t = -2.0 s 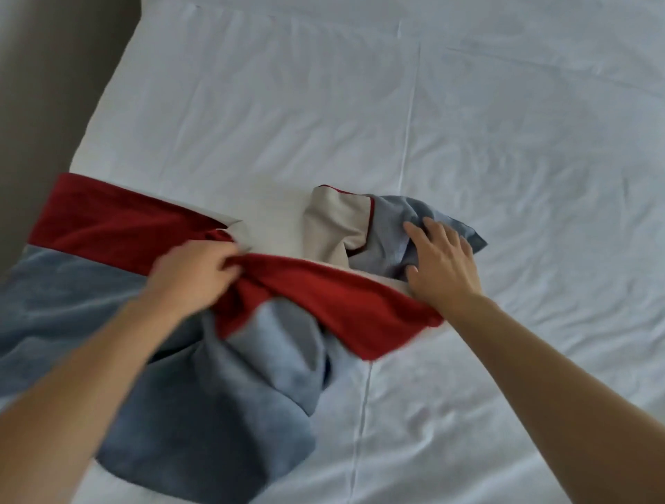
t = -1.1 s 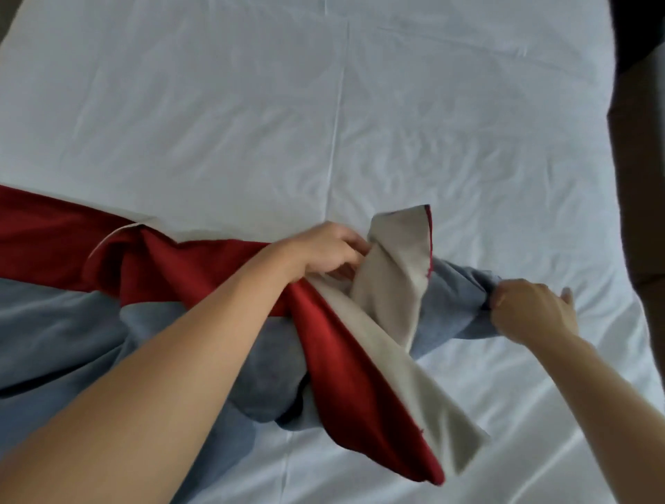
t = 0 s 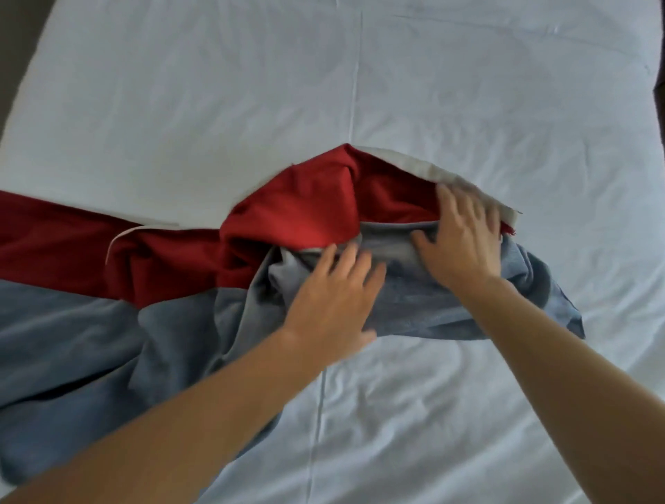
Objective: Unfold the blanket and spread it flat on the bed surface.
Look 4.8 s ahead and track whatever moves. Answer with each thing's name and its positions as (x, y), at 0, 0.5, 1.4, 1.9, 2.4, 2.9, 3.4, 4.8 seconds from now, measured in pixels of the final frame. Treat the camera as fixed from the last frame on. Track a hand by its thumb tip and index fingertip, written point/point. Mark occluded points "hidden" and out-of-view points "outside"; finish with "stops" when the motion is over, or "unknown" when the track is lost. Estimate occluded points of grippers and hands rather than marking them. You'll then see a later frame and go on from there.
blue and red bed runner: (234, 312) (253, 327) (292, 194) (355, 247) (365, 261) (365, 261) (378, 292) (368, 295)
white duvet: (353, 125) (353, 125) (353, 125) (353, 125) (564, 191) (656, 213) (326, 110) (326, 110)
left hand: (358, 327)/(359, 270) (376, 303)/(338, 295) (588, 266)/(594, 273) (659, 380)/outside outside outside (649, 309)/(640, 297) (606, 274)/(581, 264)
right hand: (422, 232)/(447, 190) (510, 224)/(502, 239) (631, 352)/(626, 353) outside outside outside outside outside

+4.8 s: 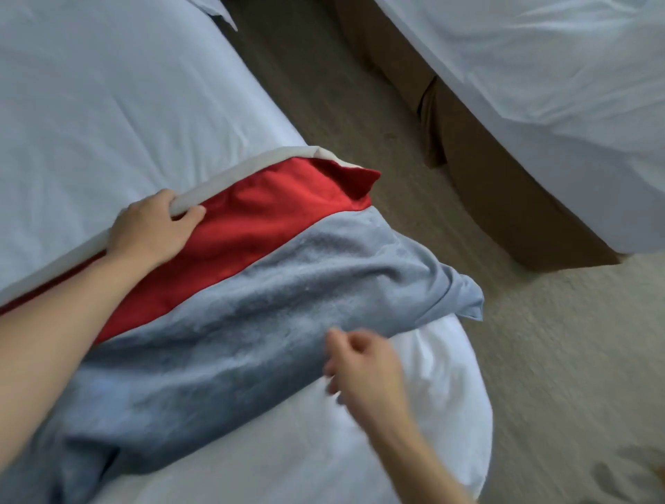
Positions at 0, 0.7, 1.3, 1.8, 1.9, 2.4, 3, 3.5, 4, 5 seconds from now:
blue and red bed runner: (197, 322) (189, 338) (158, 364) (173, 369) (177, 371) (170, 382) (144, 392) (138, 409) (136, 420) (157, 419)
left hand: (194, 214)/(172, 221) outside outside outside outside outside outside outside/(195, 492) (199, 470)/(203, 461) outside
right hand: (318, 347)/(325, 374) outside/(128, 491) (5, 493)/outside outside outside outside (270, 444)/(252, 425) (305, 430)/(289, 421) (316, 373)/(306, 361) (444, 384)/(445, 338)

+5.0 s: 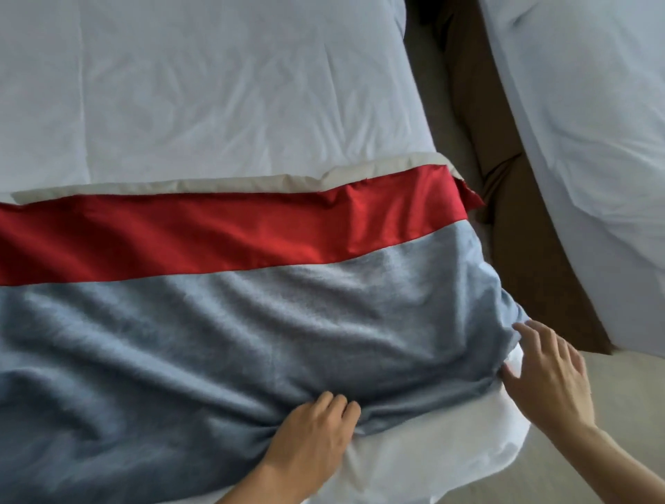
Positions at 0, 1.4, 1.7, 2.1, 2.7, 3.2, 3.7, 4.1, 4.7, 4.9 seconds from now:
blue and red bed runner: (187, 327) (209, 345) (209, 345) (53, 337) (12, 304) outside outside outside outside outside
left hand: (339, 447)/(344, 445) (348, 240)/(350, 210) (187, 311)/(183, 279) outside outside outside outside outside outside outside
right hand: (506, 371)/(519, 336) (450, 298)/(472, 278) (247, 312)/(254, 278) (73, 211)/(70, 187) (66, 164)/(86, 163) outside outside outside outside outside

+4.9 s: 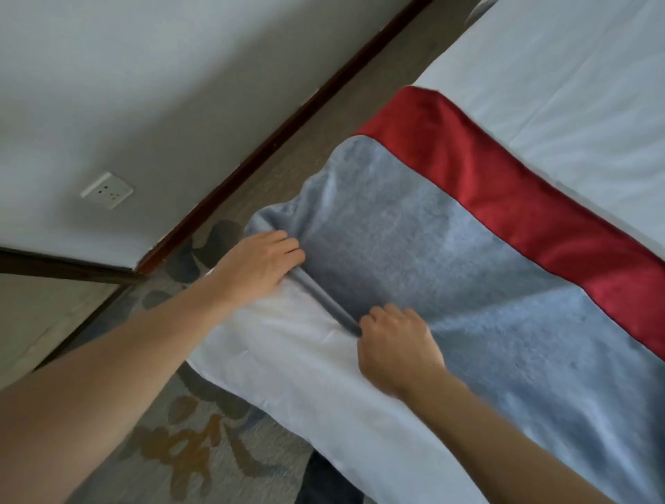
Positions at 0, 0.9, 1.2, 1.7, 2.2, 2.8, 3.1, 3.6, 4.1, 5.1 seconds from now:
blue and red bed runner: (509, 296) (576, 342) (581, 400) (657, 459) outside outside outside (656, 478) (605, 448) (565, 401)
left hand: (280, 277)/(291, 271) (465, 388)/(484, 331) (458, 452)/(482, 394) outside outside outside outside outside outside outside
right hand: (372, 342)/(375, 345) (495, 410)/(532, 372) outside outside outside outside outside outside outside outside

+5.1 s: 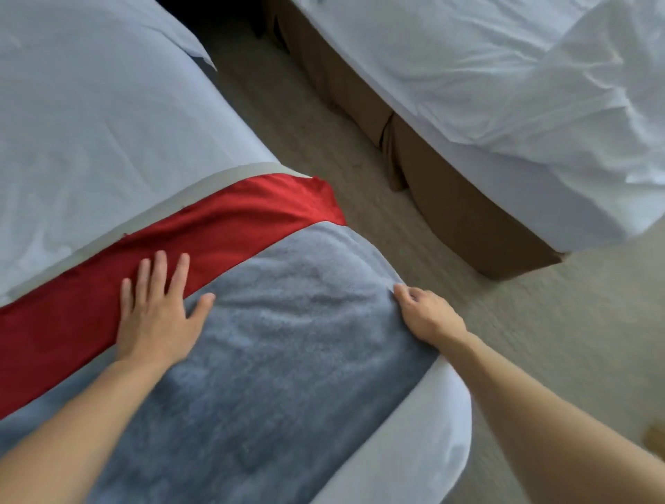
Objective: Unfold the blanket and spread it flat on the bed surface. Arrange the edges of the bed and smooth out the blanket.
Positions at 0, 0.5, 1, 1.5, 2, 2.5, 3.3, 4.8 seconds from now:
blue and red bed runner: (218, 343) (255, 228) stops
white duvet: (509, 83) (509, 83) (509, 83) (509, 83) (509, 83) (509, 83) outside (650, 4)
left hand: (209, 297)/(181, 262) (430, 413)/(391, 295) outside outside outside outside outside/(659, 173) outside
right hand: (400, 288)/(403, 299) (493, 404)/(514, 335) outside outside outside outside outside outside

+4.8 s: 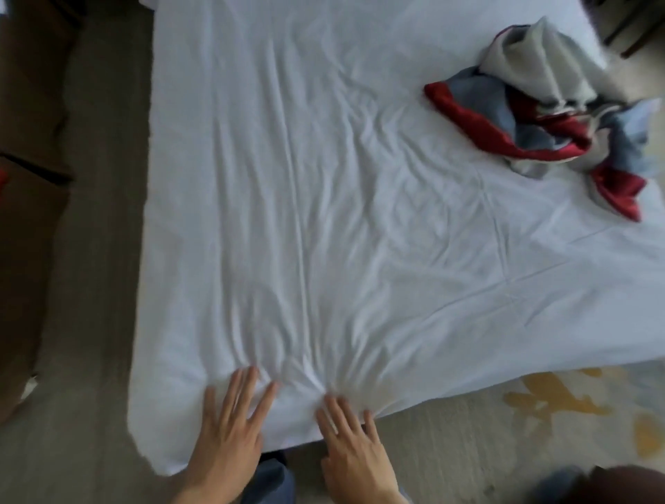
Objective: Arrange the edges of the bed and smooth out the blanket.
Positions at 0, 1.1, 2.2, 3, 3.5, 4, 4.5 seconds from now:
blue and red bed runner: (551, 114) (551, 114) (538, 132) (556, 109) (466, 124) (430, 142) (323, 152)
white duvet: (384, 177) (446, 76) stops
left hand: (257, 444)/(270, 395) (493, 132)/(498, 101) (487, 148)/(465, 145) (441, 124)/(442, 119) (287, 231)/(271, 240) (301, 206)/(295, 209) (162, 225)/(146, 229)
right hand: (330, 479)/(324, 428) (568, 160)/(574, 126) (539, 146)/(534, 116) (468, 102)/(468, 101) (348, 163)/(322, 147) (316, 164)/(303, 165) (216, 176)/(197, 165)

